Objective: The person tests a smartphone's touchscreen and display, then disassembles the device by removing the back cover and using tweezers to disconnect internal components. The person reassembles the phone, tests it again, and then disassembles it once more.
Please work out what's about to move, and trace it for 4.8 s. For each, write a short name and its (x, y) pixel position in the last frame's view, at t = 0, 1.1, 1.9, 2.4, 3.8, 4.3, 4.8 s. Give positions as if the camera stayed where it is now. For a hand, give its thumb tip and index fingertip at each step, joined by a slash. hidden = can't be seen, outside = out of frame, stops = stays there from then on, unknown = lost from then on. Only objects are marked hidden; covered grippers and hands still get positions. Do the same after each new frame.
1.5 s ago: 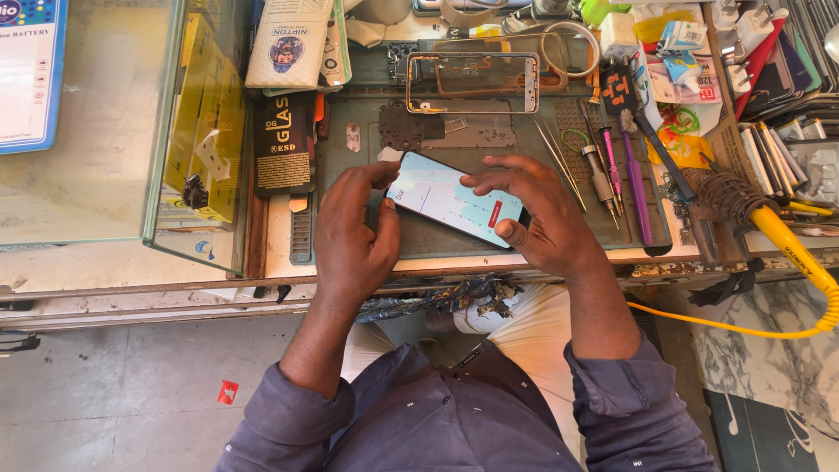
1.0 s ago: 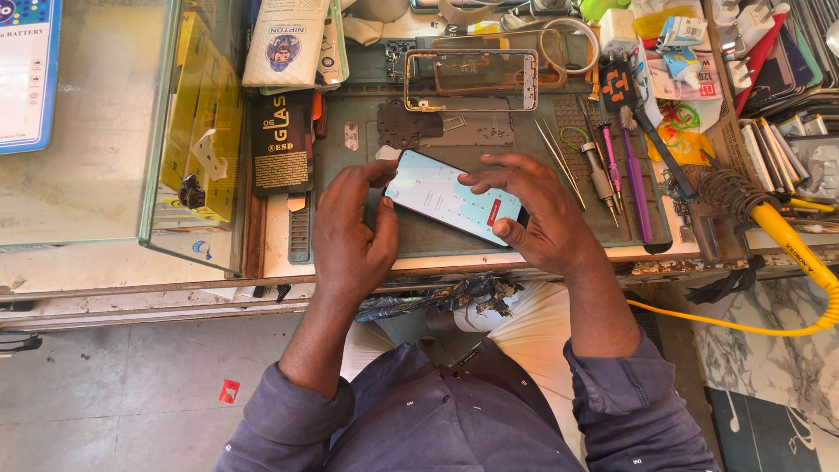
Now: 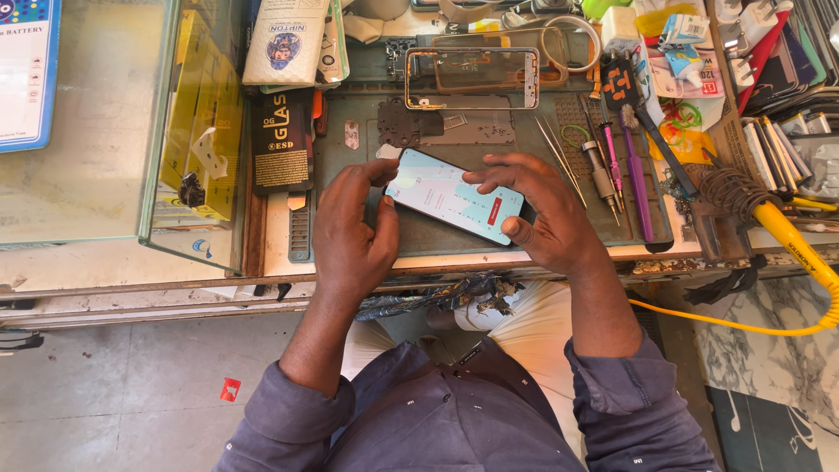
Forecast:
right hand: (501, 229)/(486, 189) (511, 252)/(483, 203) (507, 231)/(489, 205) (523, 204)/(496, 188) (521, 245)/(486, 220) (530, 221)/(497, 204) (527, 219)/(497, 202)

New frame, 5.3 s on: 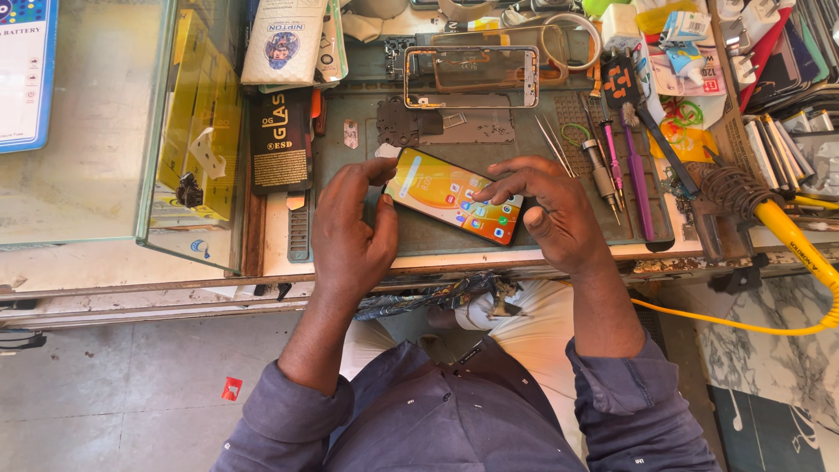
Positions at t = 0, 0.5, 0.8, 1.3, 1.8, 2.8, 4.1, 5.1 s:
smartphone with its back cover off: (454, 195) (453, 196) (454, 195) (450, 193) (449, 193) (450, 196) (451, 198) (431, 278)
left hand: (382, 199)/(389, 164) (382, 201)/(389, 164) (375, 198)/(385, 162) (369, 193)/(368, 151) (368, 188)/(355, 133) (358, 192)/(351, 133) (349, 192)/(285, 120) (378, 269)/(411, 204)
right hand: (533, 216)/(497, 200) (533, 219)/(499, 200) (508, 216)/(499, 184) (455, 244)/(472, 159) (458, 243)/(466, 159) (484, 205)/(478, 155) (477, 210)/(477, 158) (435, 373)/(439, 331)

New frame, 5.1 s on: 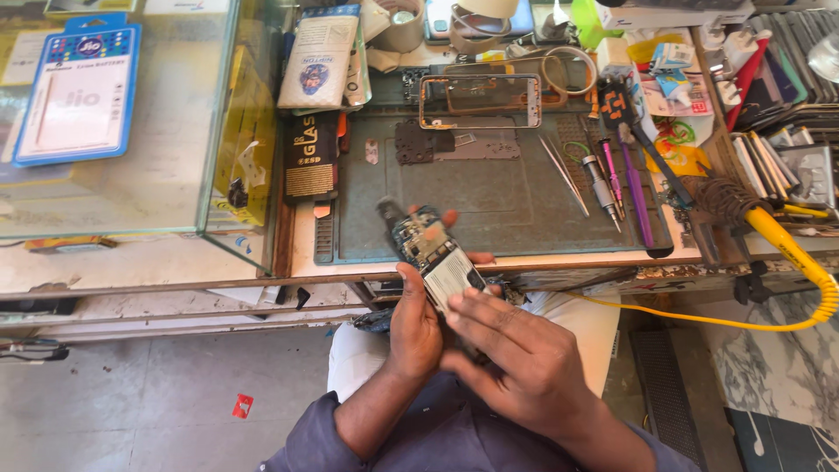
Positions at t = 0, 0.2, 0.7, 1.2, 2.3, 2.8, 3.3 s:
smartphone with its back cover off: (446, 273) (458, 305) (491, 340) (489, 340) (504, 355) stops
left hand: (399, 264)/(427, 212) (405, 270)/(465, 235) (459, 291)/(531, 308) (461, 286)/(526, 293) (474, 384)/(529, 305) (459, 431)/(504, 290) (475, 422)/(501, 283)
right hand: (450, 358)/(454, 316) (498, 305)/(499, 266) (514, 265)/(510, 250) (520, 270)/(518, 251) (535, 383)/(541, 359) (528, 394)/(533, 373) (529, 389)/(535, 366)

